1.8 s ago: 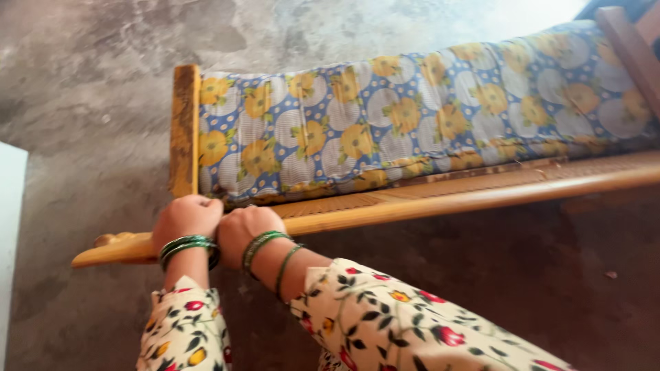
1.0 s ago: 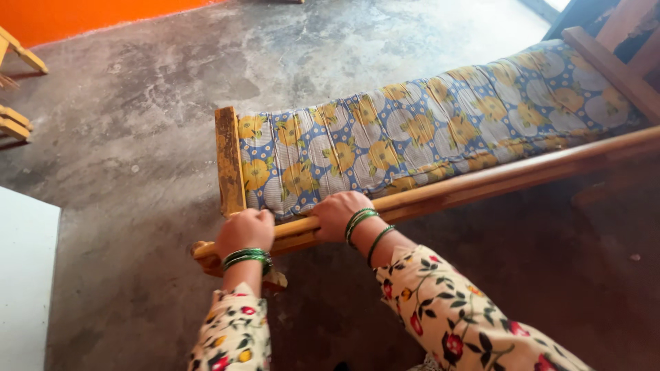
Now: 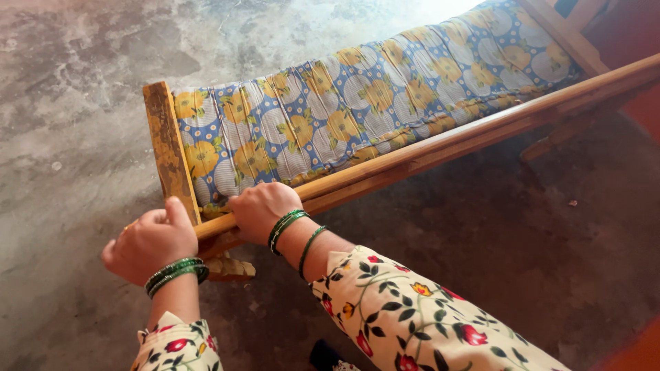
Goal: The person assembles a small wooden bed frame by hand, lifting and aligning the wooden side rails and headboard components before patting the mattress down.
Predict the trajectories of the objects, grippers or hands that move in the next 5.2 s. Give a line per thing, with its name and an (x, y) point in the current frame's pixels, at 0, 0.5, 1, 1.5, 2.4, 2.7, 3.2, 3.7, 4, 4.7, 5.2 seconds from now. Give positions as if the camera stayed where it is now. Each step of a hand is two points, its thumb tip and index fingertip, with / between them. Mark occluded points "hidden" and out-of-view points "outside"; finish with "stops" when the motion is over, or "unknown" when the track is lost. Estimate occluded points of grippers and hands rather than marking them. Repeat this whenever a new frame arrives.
wooden bench with blue and yellow floral cushion: (376, 122) (364, 113) (380, 119) (375, 124) (375, 124) (375, 124) (382, 124) (388, 116) (384, 112) (447, 112) (443, 107)
left hand: (169, 204)/(166, 219) (176, 190)/(175, 187) (176, 192)/(172, 189) (163, 188)/(126, 158) (156, 194)/(144, 189) (144, 206)/(129, 200) (125, 217)/(113, 217) (294, 164)/(278, 163) (351, 146)/(337, 136) (465, 136)/(440, 143) (494, 129)/(469, 146)
right hand: (235, 232)/(245, 213) (236, 215)/(249, 201) (238, 213)/(249, 205) (215, 219)/(203, 166) (254, 194)/(275, 161) (340, 153)/(357, 133) (347, 155)/(364, 143) (346, 150)/(361, 148) (356, 152)/(366, 155) (508, 138)/(515, 144) (522, 129)/(534, 143)

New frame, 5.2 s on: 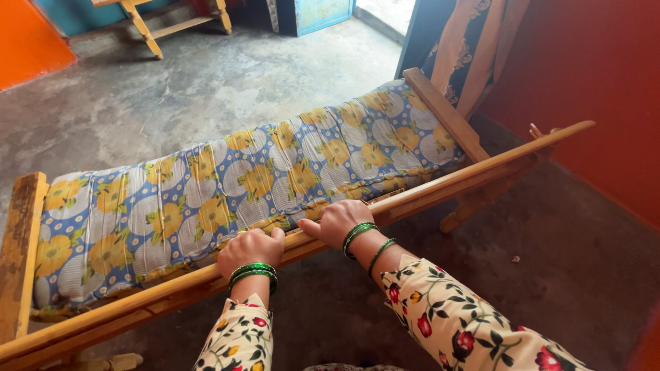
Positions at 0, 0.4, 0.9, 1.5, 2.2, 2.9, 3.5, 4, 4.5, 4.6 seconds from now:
wooden bench with blue and yellow floral cushion: (263, 196) (267, 193) (275, 192) (293, 188) (304, 182) (314, 190) (319, 185) (352, 180) (351, 190) (348, 191)
left hand: (272, 228)/(262, 245) (278, 218)/(266, 236) (280, 223)/(269, 233) (392, 183)/(380, 194) (410, 181)/(396, 197) (405, 184)/(393, 200) (516, 157)/(492, 174) (540, 177)/(518, 168) stops
right hand: (300, 223)/(331, 229) (304, 215)/(331, 221) (328, 212)/(354, 218) (418, 180)/(428, 186) (452, 170)/(465, 180) (463, 168)/(472, 175) (536, 150)/(538, 159) stops

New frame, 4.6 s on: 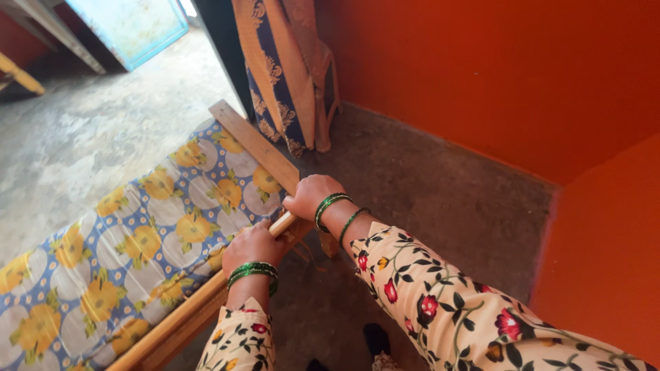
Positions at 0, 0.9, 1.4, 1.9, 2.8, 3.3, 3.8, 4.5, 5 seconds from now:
wooden bench with blue and yellow floral cushion: (57, 335) (16, 347) (16, 368) outside outside outside outside outside outside
left hand: (285, 237)/(270, 225) (286, 256)/(274, 255) (295, 263)/(280, 257) (269, 287)/(259, 279) (258, 295)/(254, 279) (259, 336)/(257, 328) (277, 362)/(270, 355) (289, 345)/(280, 330) (290, 334)/(276, 320)
right hand: (288, 199)/(304, 198) (300, 216)/(313, 221) (283, 245)/(303, 238) (301, 261)/(294, 255) (294, 254)/(293, 251) (301, 295)/(300, 293) (314, 319)/(314, 316) (317, 308)/(317, 302) (312, 291)/(310, 287)

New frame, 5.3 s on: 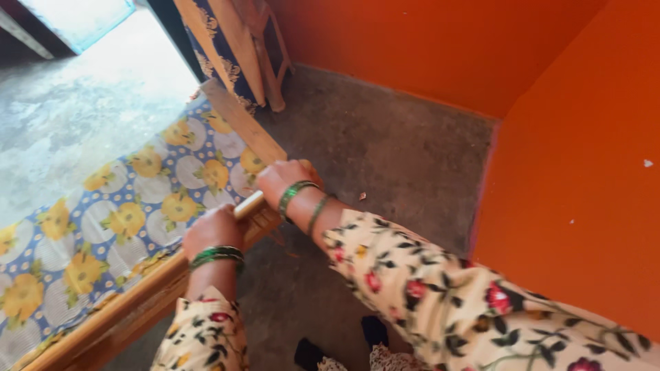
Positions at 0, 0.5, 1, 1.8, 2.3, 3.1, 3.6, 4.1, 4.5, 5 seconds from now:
wooden bench with blue and yellow floral cushion: (41, 304) (37, 295) (16, 316) outside outside outside outside outside outside outside
left hand: (249, 220)/(236, 213) (265, 243)/(254, 234) (212, 266)/(201, 268) (8, 356)/outside outside outside outside outside outside outside
right hand: (272, 185)/(271, 185) (296, 214)/(293, 213) (256, 253)/(258, 236) outside/(23, 355) outside/(32, 358) outside outside outside outside outside

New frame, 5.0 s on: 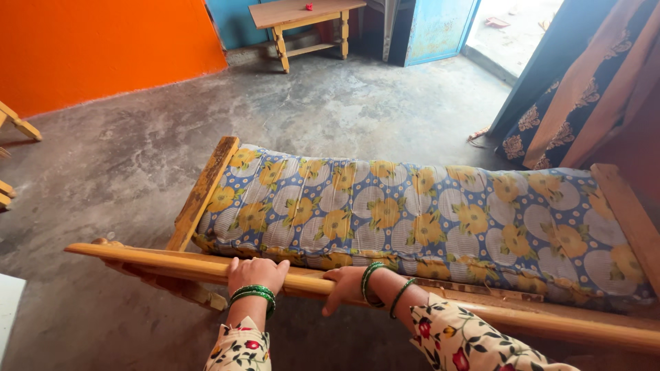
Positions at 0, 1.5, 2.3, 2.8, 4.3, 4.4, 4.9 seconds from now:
wooden bench with blue and yellow floral cushion: (387, 229) (318, 212) (305, 216) (273, 214) (233, 213) (230, 209) (209, 197)
left hand: (286, 262)/(271, 274) (125, 233)/(126, 244) (127, 236)/(121, 249) (141, 233)/(137, 244) (128, 217)/(127, 221) (116, 219)/(120, 216) (77, 223)/(91, 210)
right hand: (327, 313)/(325, 277) (188, 278)/(205, 265) (130, 266)/(143, 258) (149, 261)/(161, 259) (129, 248)/(149, 249) (136, 241)/(144, 250) (104, 245)/(115, 252)

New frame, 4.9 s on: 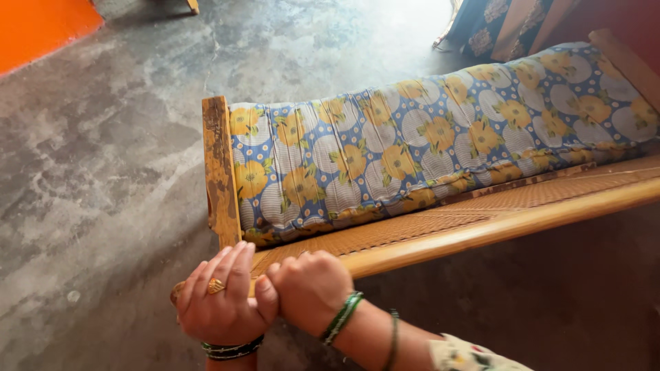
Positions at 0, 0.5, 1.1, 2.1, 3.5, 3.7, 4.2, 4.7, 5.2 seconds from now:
wooden bench with blue and yellow floral cushion: (441, 153) (439, 135) (453, 138) (512, 140) (563, 122) (566, 115) (588, 121) (584, 116) (609, 124)
left hand: (258, 269)/(247, 242) (221, 189)/(210, 171) (239, 171)/(230, 168) (404, 177)/(385, 183) (558, 148)/(523, 161) (607, 141)/(578, 154) (607, 146)/(572, 161) (606, 144)/(570, 160) (603, 150)/(572, 156)
right hand: (269, 283)/(285, 284) (232, 211)/(252, 224) (282, 198)/(315, 197) (435, 178)/(441, 190) (579, 155)/(579, 165) (629, 146)/(624, 158) (631, 153)/(632, 160) (629, 150)/(626, 163) outside

